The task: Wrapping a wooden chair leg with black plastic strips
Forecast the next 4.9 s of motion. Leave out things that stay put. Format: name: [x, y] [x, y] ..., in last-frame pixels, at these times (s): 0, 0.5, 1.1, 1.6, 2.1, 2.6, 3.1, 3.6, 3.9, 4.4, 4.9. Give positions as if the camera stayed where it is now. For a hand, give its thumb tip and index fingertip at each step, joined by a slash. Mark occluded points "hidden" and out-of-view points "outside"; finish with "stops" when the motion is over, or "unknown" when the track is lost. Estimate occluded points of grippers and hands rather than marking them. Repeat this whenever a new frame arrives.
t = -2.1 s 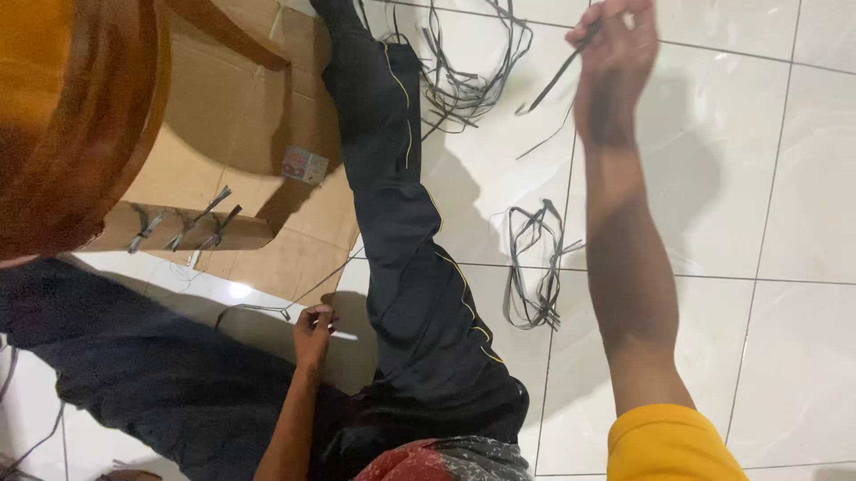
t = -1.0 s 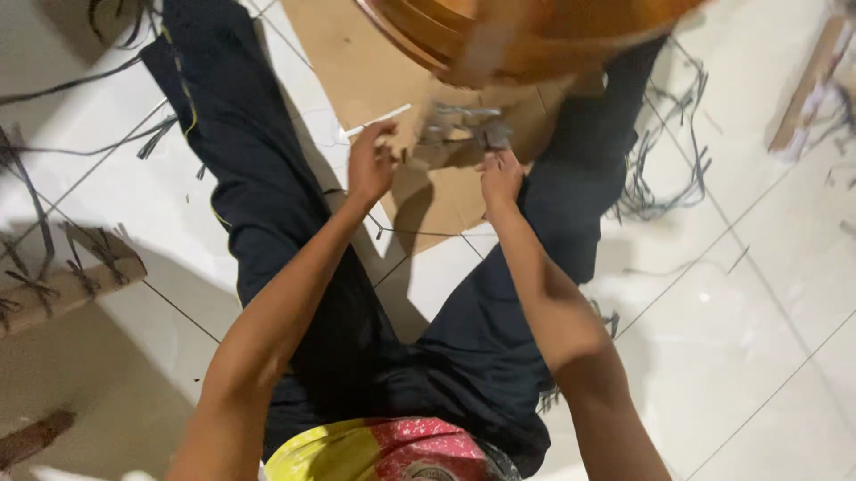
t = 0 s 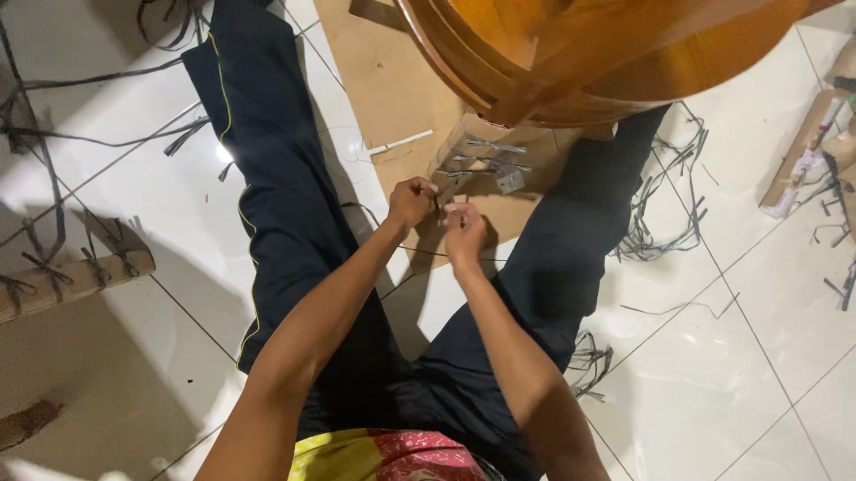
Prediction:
black plastic tie strip: [439, 204] [443, 194] [443, 205] [455, 188] [447, 187] [448, 185] [445, 191] [444, 192] [447, 193] stops
left hand: [432, 189]/[436, 190] [436, 187]/[439, 192] [445, 189]/[442, 188] [457, 191]/[453, 188] [440, 184]/[445, 196] [445, 191]/[444, 191] [446, 194]/[445, 193] [448, 194]/[446, 192] [450, 194]/[444, 196] [444, 192]/[443, 201] [436, 191]/[429, 204]
right hand: [455, 212]/[447, 209] [442, 200]/[442, 209] [449, 215]/[442, 226] [471, 176]/[465, 180] [454, 186]/[449, 188] [455, 188]/[457, 195] [453, 188]/[452, 185] [449, 188]/[451, 190] [456, 184]/[453, 192] [470, 187]/[472, 188] [480, 170]/[475, 163]

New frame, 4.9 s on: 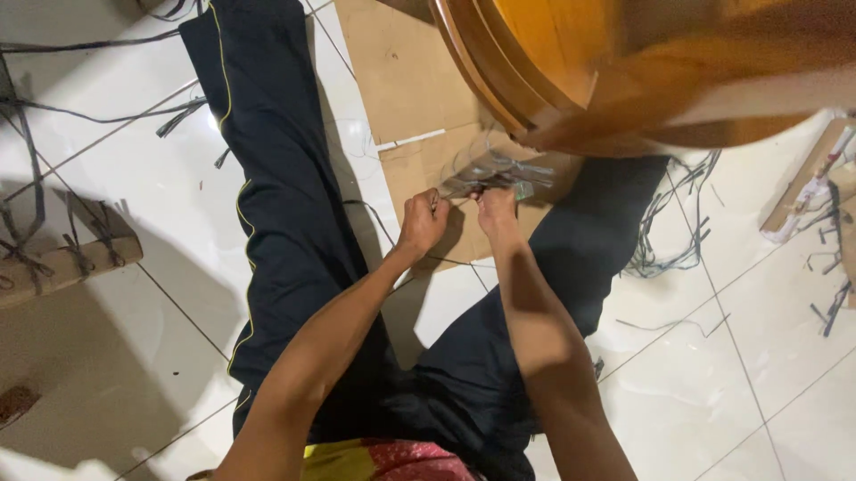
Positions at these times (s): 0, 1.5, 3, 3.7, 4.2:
left hand: [443, 201]/[435, 214] [450, 187]/[448, 186] [459, 187]/[454, 186] [457, 188]/[453, 186] [452, 190]/[453, 186]
right hand: [485, 180]/[482, 173] [471, 187]/[470, 194] [470, 189]/[469, 187] [465, 186]/[469, 188] [461, 188]/[462, 188]

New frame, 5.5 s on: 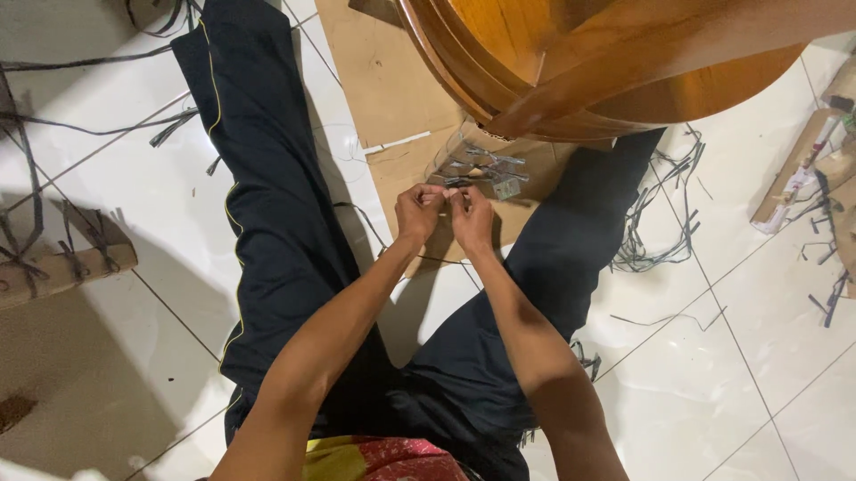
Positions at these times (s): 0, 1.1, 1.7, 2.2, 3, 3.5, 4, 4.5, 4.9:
black plastic tie strip: [449, 184] [485, 206] stops
long thin black plastic strip: [433, 259] [431, 264] [427, 275] [426, 271] [437, 278] [425, 276] [421, 277] [402, 272] [411, 265]
small silver cutter: hidden hidden [392, 272] [391, 274] [397, 268] [390, 263] [373, 255] [379, 259] [401, 304]
left hand: [444, 197]/[443, 192] [406, 235]/[403, 231] [407, 272]/[404, 269] [410, 271]/[404, 266] [408, 268]/[406, 261] [402, 270]/[398, 258] [387, 259]/[381, 252] [391, 258]/[386, 255] [429, 274]/[429, 267]
right hand: [455, 194]/[451, 195] [475, 251]/[478, 247] [449, 273]/[448, 266] [443, 271]/[440, 265] [467, 279]/[469, 273] [449, 282]/[454, 278] [446, 283]/[451, 277] [441, 285]/[444, 278] [443, 278]/[443, 272]

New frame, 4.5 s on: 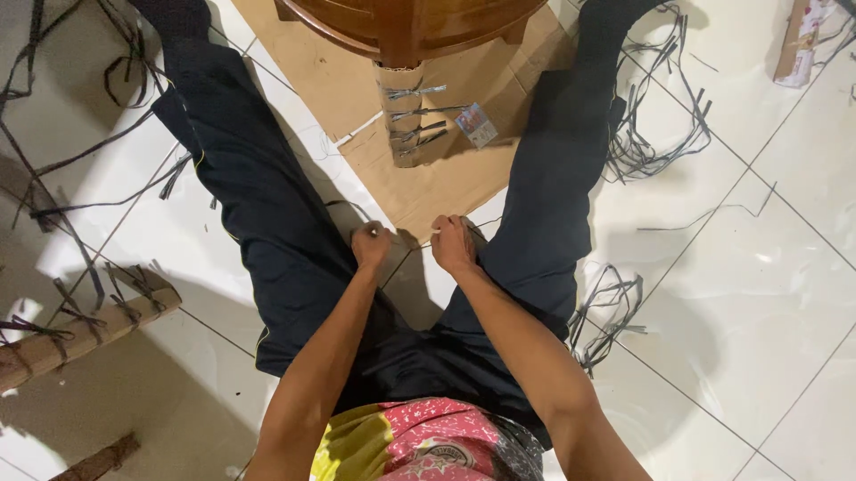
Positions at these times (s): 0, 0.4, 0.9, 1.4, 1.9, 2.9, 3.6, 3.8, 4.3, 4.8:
long thin black plastic strip: [391, 234] [390, 223] [382, 220] [382, 211] [382, 209] [395, 187] [391, 180] [390, 179] [412, 173] [412, 173]
wide gray-black plastic strip: hidden hidden hidden hidden hidden hidden [602, 287] [598, 291] [693, 327] [567, 245]
small silver cutter: [373, 231] [397, 262] [386, 231] [393, 230] [391, 232] [387, 234] [379, 228] [378, 233] hidden hidden
left hand: [382, 227]/[380, 226] [413, 227]/[413, 222] [403, 231]/[390, 215] [410, 233]/[392, 217] [406, 237]/[397, 225] [402, 240]/[396, 229] [388, 238]/[385, 223] [387, 237]/[383, 223] [432, 235]/[434, 219] [548, 236]/[553, 233]
right hand: [435, 237]/[436, 229] [431, 228]/[430, 223] [431, 228]/[428, 223] [432, 228]/[427, 223] [431, 227]/[427, 223] [429, 203]/[424, 200] [616, 293]/[621, 295] [606, 292]/[609, 292] [744, 280]/[747, 277] [580, 255]/[578, 248]

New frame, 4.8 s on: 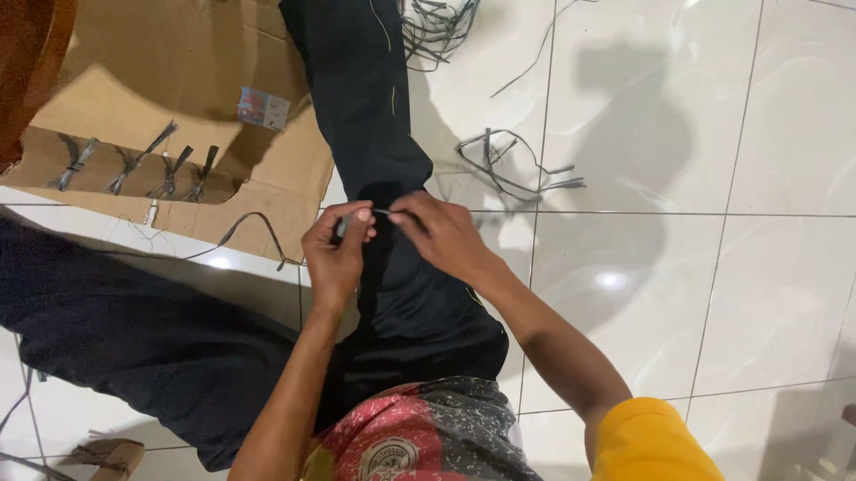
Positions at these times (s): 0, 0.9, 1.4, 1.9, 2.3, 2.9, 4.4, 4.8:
long thin black plastic strip: [251, 214] [251, 214] [251, 214] [251, 214] [251, 214] [251, 214] [278, 242] [281, 241]
wide gray-black plastic strip: [383, 211] [453, 192] [538, 182] [468, 122] [465, 49] hidden hidden hidden
left hand: [364, 212]/[368, 205] [346, 201]/[349, 199] [352, 206]/[355, 201] [314, 257]/[316, 255] [324, 276]/[326, 270] [314, 256]/[319, 254] [241, 272]/[263, 267] [256, 266]/[272, 262]
right hand: [395, 215]/[391, 208] [546, 158]/[550, 184] [580, 170]/[575, 188] [476, 75]/[477, 66] [466, 43]/[472, 49] [360, 72]/[346, 86] [319, 223]/[312, 226] [329, 220]/[316, 223]

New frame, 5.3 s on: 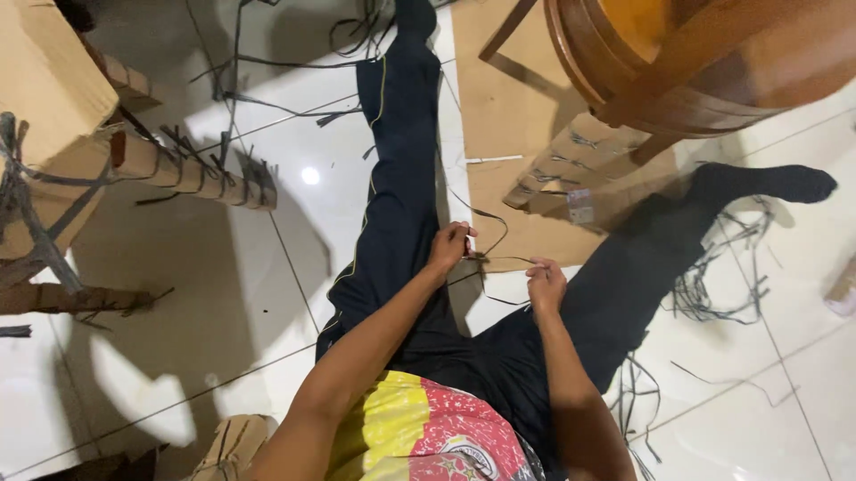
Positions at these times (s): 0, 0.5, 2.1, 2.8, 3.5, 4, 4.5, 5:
long thin black plastic strip: [500, 240] [489, 261] hidden hidden hidden hidden hidden hidden
left hand: [466, 224]/[476, 234] [478, 224]/[481, 227] [470, 275]/[491, 258] [582, 244]/[563, 238] [596, 347]/[591, 350] [614, 412]/[600, 409] [722, 383]/[742, 366] [593, 391]/[583, 392]
right hand: [539, 267]/[532, 259] [605, 304]/[602, 286] [659, 438]/[658, 439] [728, 333]/[720, 319] outside outside outside [800, 353]/[790, 350]

